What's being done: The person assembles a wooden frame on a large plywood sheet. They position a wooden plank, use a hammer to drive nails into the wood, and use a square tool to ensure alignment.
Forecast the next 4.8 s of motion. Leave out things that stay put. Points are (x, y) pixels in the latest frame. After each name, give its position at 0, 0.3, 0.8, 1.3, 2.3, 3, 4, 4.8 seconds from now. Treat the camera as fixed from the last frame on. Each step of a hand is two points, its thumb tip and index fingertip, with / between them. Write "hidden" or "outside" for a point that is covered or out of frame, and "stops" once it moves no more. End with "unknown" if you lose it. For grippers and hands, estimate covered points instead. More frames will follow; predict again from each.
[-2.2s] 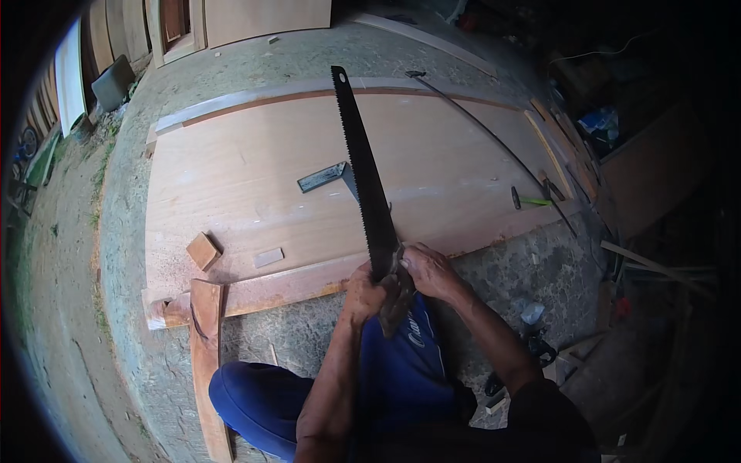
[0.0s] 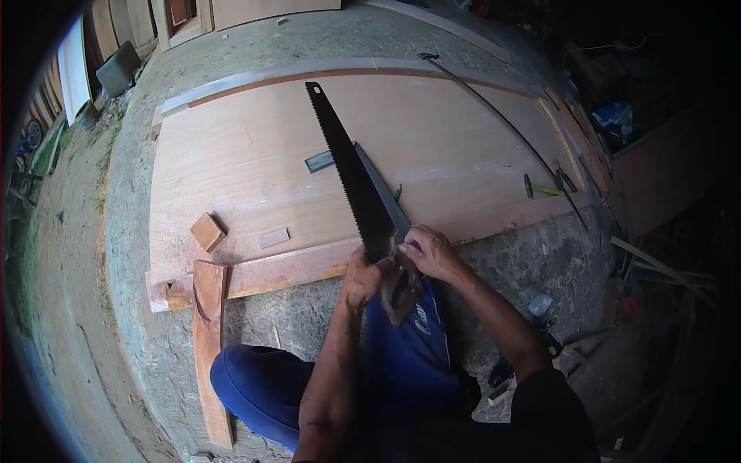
hand saw with wooden handle: (368, 208) (367, 211) (360, 217) stops

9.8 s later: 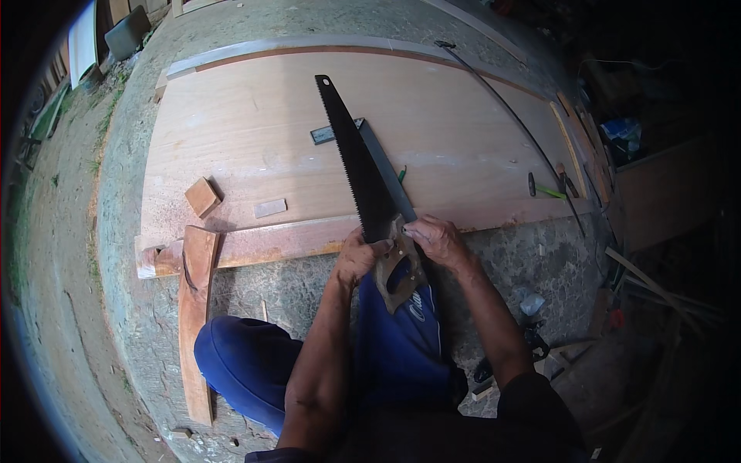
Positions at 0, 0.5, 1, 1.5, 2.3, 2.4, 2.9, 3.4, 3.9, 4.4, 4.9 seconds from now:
hand saw with wooden handle: (369, 196) (372, 195) (374, 194) (375, 194) (377, 193) (378, 193) (379, 191) (385, 187) (387, 195) (400, 197) (411, 175)
left hand: (390, 246)/(392, 232) (391, 246)/(393, 231) (394, 245)/(394, 232) (394, 245)/(395, 231) (397, 245)/(397, 232) (395, 244)/(396, 231) (398, 244)/(399, 231) (396, 245)/(396, 232) (392, 245)/(393, 235) (401, 260)/(405, 240) (412, 251)/(420, 229)
right hand: (413, 233)/(409, 227) (412, 234)/(418, 230) (412, 233)/(410, 227) (410, 232)/(417, 229) (411, 236)/(418, 228) (413, 235)/(420, 227) (414, 233)/(422, 229) (413, 239)/(419, 233) (409, 241)/(413, 233) (418, 247)/(421, 238) (421, 231)/(424, 228)

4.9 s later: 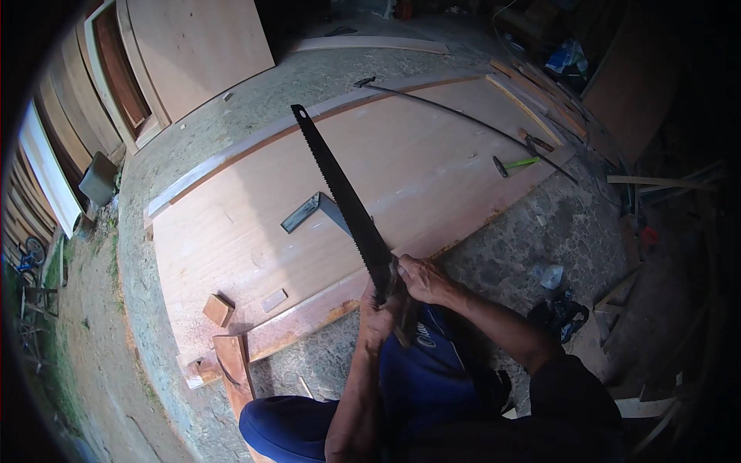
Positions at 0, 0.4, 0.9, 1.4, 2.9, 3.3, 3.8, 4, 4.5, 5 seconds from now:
hand saw with wooden handle: (362, 231) (344, 239) (320, 230) (404, 200) (396, 199) stops
short wooden plank: (240, 394) (240, 394) (240, 394) (240, 394) (165, 397) (147, 321) (150, 295) (140, 296) (150, 303) (157, 289)
left hand: (397, 293)/(395, 271) (385, 289)/(377, 266) (359, 284)/(351, 258) (185, 288)/(154, 274) (182, 415)/(155, 391) (185, 369)/(183, 365) (185, 368)/(187, 361) (190, 363)/(185, 360) (189, 367)/(183, 365) (194, 363)/(191, 361)
right hand: (403, 270)/(405, 266) (391, 265)/(396, 262) (384, 267)/(382, 261) (425, 227)/(425, 233) (222, 353)/(205, 338) (189, 323)/(196, 311) (184, 306)/(193, 302) (182, 313)/(194, 299) (176, 289)/(170, 293) (184, 279)/(181, 280)

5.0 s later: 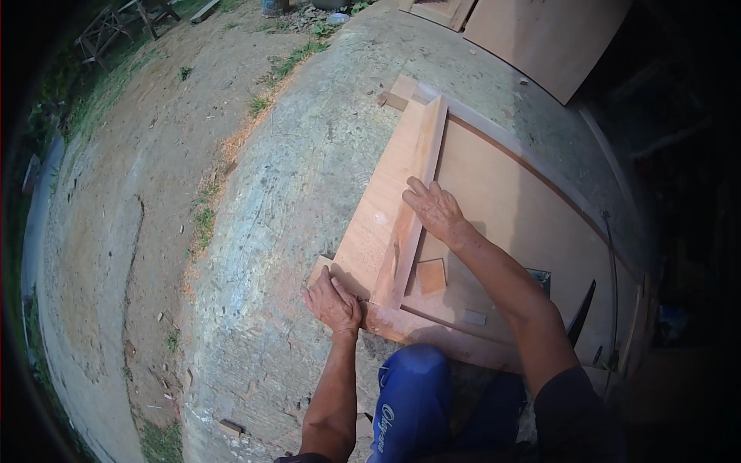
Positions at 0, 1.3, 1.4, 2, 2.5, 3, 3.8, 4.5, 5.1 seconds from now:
short wooden plank: (417, 203) (449, 223) (444, 224) (413, 216) (416, 212) (409, 201) (393, 201) (358, 210) (390, 196)
left hand: (336, 280)/(326, 268) (339, 275)/(327, 265) (338, 275)/(327, 265) (333, 275)/(324, 266) (333, 271)/(324, 263) (337, 270)/(329, 262) (351, 290)/(331, 270) (321, 273)/(320, 266) (347, 245)/(334, 253)
right hand: (419, 206)/(414, 201) (450, 173)/(436, 174) (447, 177)/(433, 178) (414, 183)/(414, 183) (384, 248)/(399, 240) (394, 234)/(408, 225) (385, 221)/(399, 214) (365, 228)/(378, 221) (362, 233)/(377, 223)

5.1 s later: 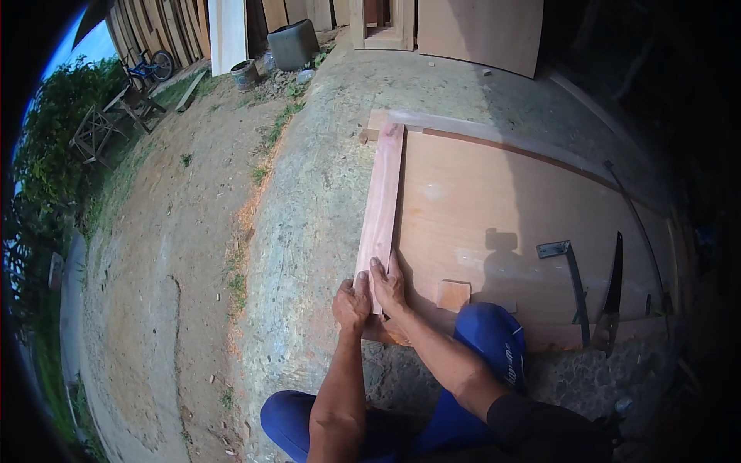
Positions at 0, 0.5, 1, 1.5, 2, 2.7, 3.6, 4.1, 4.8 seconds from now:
short wooden plank: (380, 218) (383, 210) (385, 219) (381, 224) (378, 221) (379, 210) (351, 205) (362, 210) (374, 211)
left hand: (363, 274)/(355, 285) (363, 275)/(360, 286) (339, 279)/(351, 292) (371, 312)/(346, 305) (347, 277)/(345, 278) (359, 264)/(346, 278) (328, 262)/(315, 272) (339, 266)/(326, 278) (358, 259)/(340, 273)
right hand: (374, 260)/(387, 248) (376, 261)/(391, 248) (377, 260)/(392, 249) (378, 254)/(394, 240) (371, 257)/(398, 243) (383, 287)/(389, 272) (633, 318)/(642, 318) (639, 304)/(645, 311) unknown

